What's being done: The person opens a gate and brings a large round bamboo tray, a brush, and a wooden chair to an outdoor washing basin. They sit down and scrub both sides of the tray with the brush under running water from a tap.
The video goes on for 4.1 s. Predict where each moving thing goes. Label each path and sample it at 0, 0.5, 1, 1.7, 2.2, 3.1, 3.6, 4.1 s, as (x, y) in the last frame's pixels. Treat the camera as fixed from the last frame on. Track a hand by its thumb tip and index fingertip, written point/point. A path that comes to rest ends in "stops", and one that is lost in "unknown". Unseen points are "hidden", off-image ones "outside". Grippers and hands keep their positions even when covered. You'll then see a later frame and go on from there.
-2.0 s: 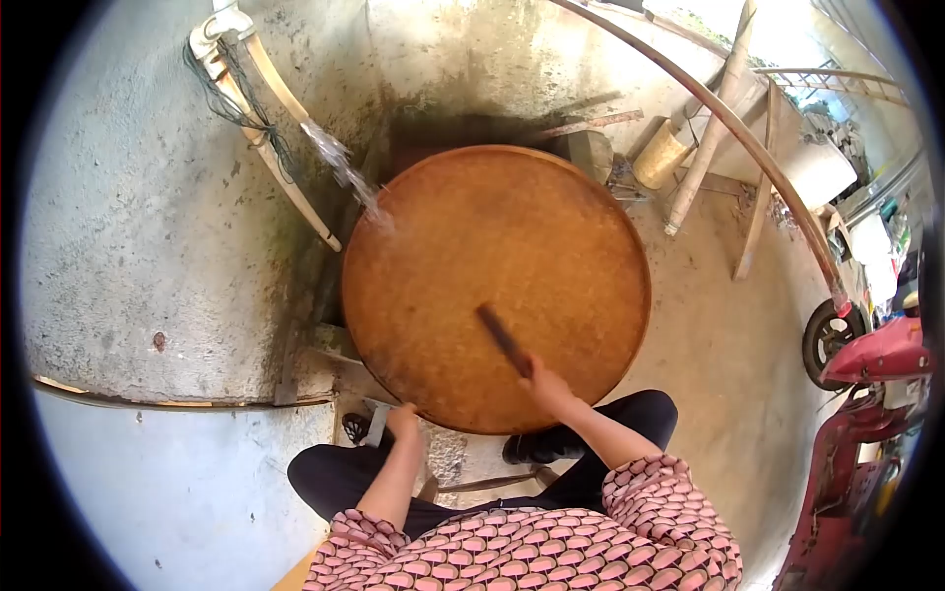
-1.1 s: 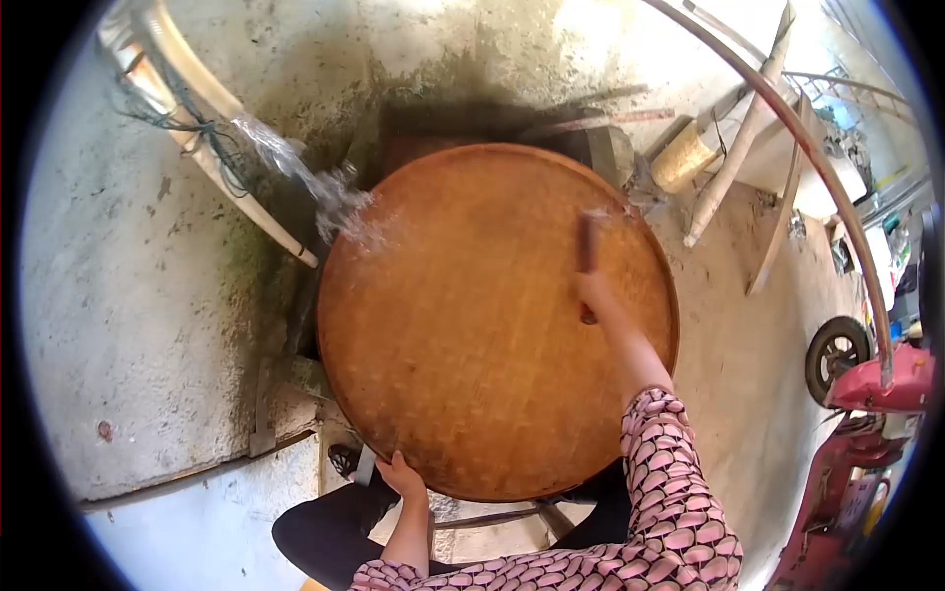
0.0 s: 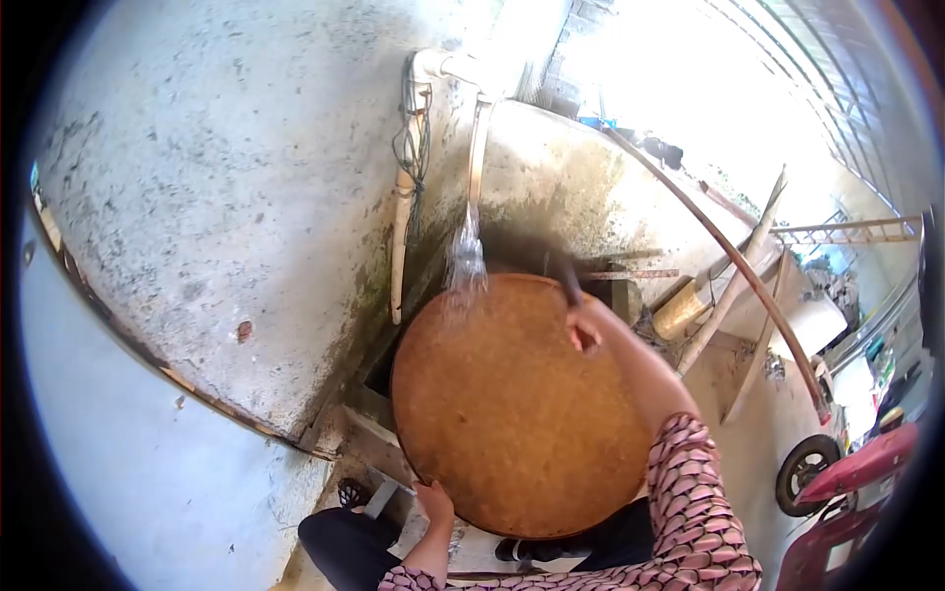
dark brown bamboo brush: (571, 294) (517, 34) (542, 254) (550, 362) (561, 340) (575, 326) (533, 366) (574, 342)
right hand: (569, 321)/(570, 328) (488, 34)/(500, 28) (538, 277)/(540, 279) (566, 374)/(570, 370) (561, 353)/(565, 357) (571, 336)/(574, 338) (547, 378)/(550, 371) (573, 351)/(577, 355)

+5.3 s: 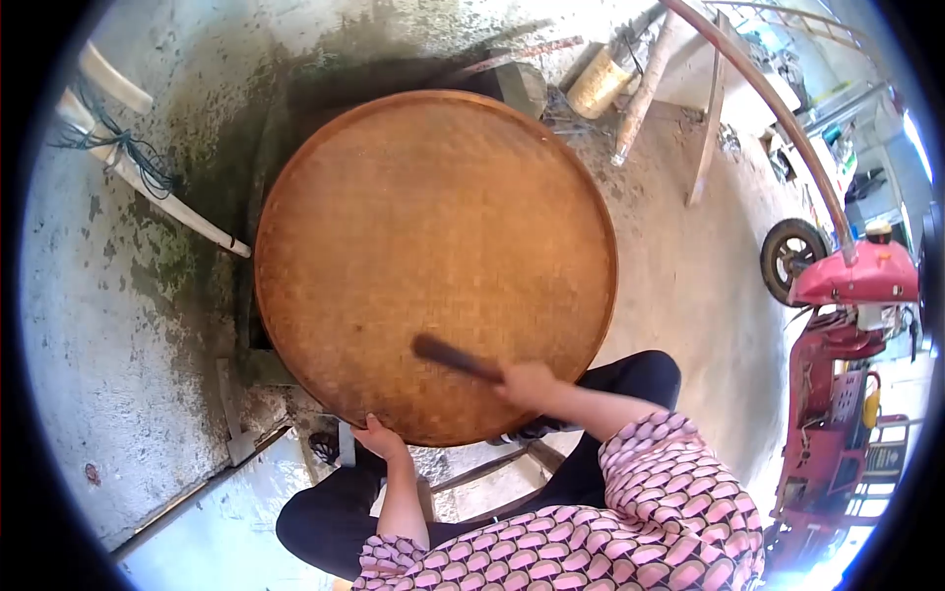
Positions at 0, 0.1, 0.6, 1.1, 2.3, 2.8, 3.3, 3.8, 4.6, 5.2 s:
large round bamboo tray: (436, 267) (438, 269) (436, 276) (420, 289) (396, 300) (391, 301) (388, 307) (390, 310) (416, 303) (442, 275)
dark brown bamboo brush: (468, 363) (520, 296) (551, 291) (465, 415) (427, 420) (444, 418) (436, 418) (433, 400) (559, 312) (565, 346)
left hand: (369, 415)/(356, 416) (369, 415)/(356, 416) (369, 410)/(352, 409) (344, 422)/(359, 400) (346, 422)/(361, 404) (347, 421)/(361, 405) (346, 421)/(362, 404) (344, 422)/(361, 406) (349, 425)/(368, 416) (425, 420)/(399, 410)
right hand: (501, 387)/(509, 372) (538, 328)/(548, 322) (569, 321)/(581, 312) (504, 428)/(504, 407) (448, 420)/(437, 392) (470, 413)/(471, 391) (466, 414)/(472, 393) (461, 399)/(471, 380) (600, 334)/(600, 324) (611, 351)/(604, 338)

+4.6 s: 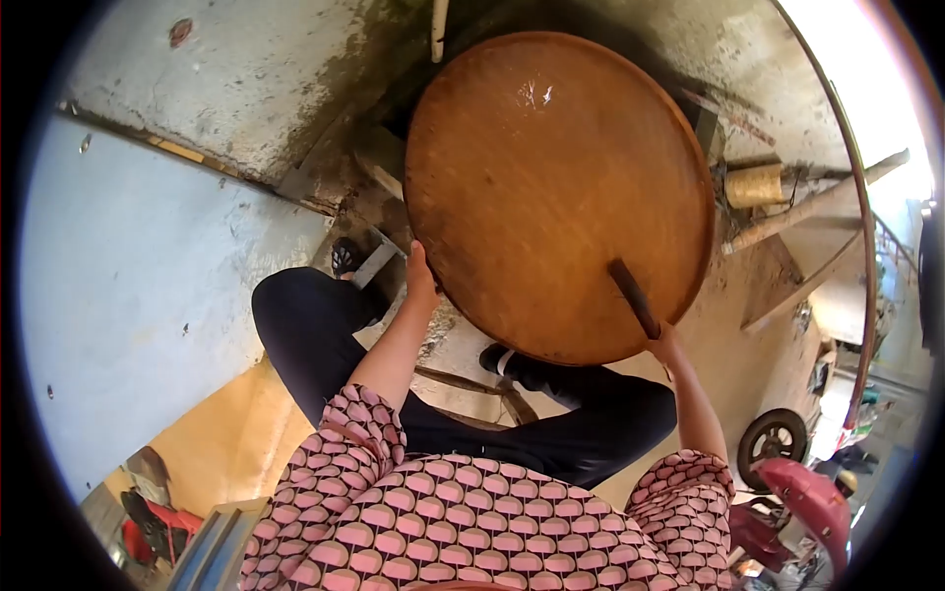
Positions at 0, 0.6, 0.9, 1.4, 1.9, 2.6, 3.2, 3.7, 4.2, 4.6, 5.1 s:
large round bamboo tray: (558, 198) (583, 199) (579, 191) (546, 185) (534, 168) (532, 166) (544, 162) stops
dark brown bamboo brush: (635, 300) (614, 330) (517, 330) (479, 241) (470, 97) (452, 204) (634, 41) hidden (580, 27) (470, 121) (472, 98)
left hand: (419, 241)/(434, 250) (476, 292)/(460, 268) (417, 181)/(397, 172) (423, 254)/(410, 243) (424, 256)/(412, 242) (425, 254)/(415, 241) (428, 243)/(419, 229) (429, 239)/(416, 229) (439, 237)/(422, 225) (436, 234)/(425, 221) (441, 240)/(427, 223)
right hand: (650, 341)/(655, 333) (642, 363)/(645, 349) (548, 369)/(550, 348) (499, 284)/(505, 261) (486, 181)/(488, 167) (493, 197)/(492, 185) (611, 53)/(623, 54) unknown

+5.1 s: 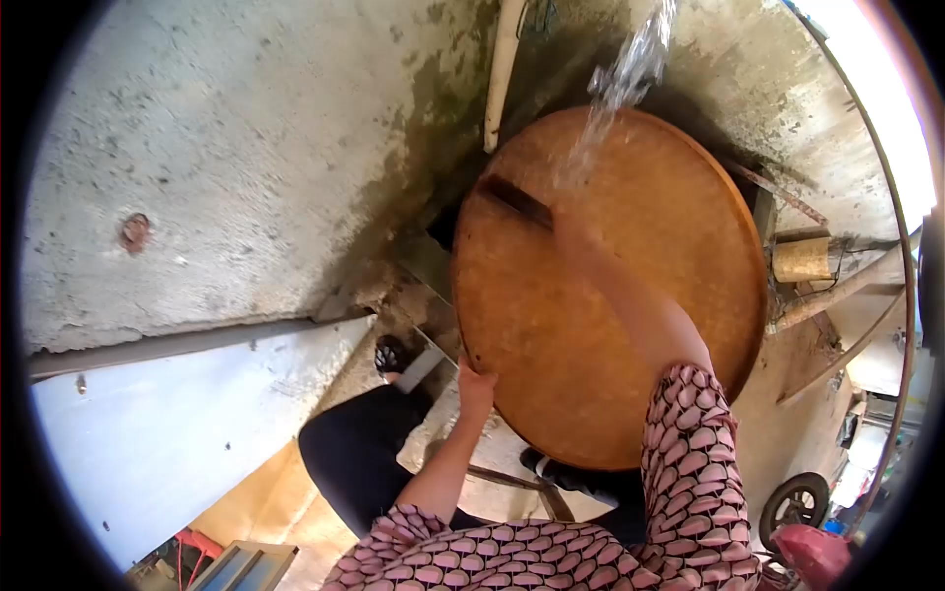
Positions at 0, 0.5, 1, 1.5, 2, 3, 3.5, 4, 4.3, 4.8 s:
large round bamboo tray: (608, 288) (609, 285) (614, 287) (687, 316) (735, 247) (691, 299) (670, 317) (648, 334) (658, 353) (642, 345)
dark brown bamboo brush: (532, 210) (535, 207) (627, 246) (731, 352) (841, 278) (900, 244) (907, 203) hidden (603, 386) (598, 213)
left hand: (495, 371)/(480, 350) (494, 373)/(482, 351) (497, 372)/(482, 350) (534, 325)/(532, 320) (585, 143)/(580, 140) (570, 351)/(547, 302) unknown
right hand: (564, 268)/(558, 259) (574, 246)/(571, 231) (634, 268)/(640, 249) (736, 408)/(748, 399) (834, 361)/(849, 351) (870, 297)/(870, 291) unknown

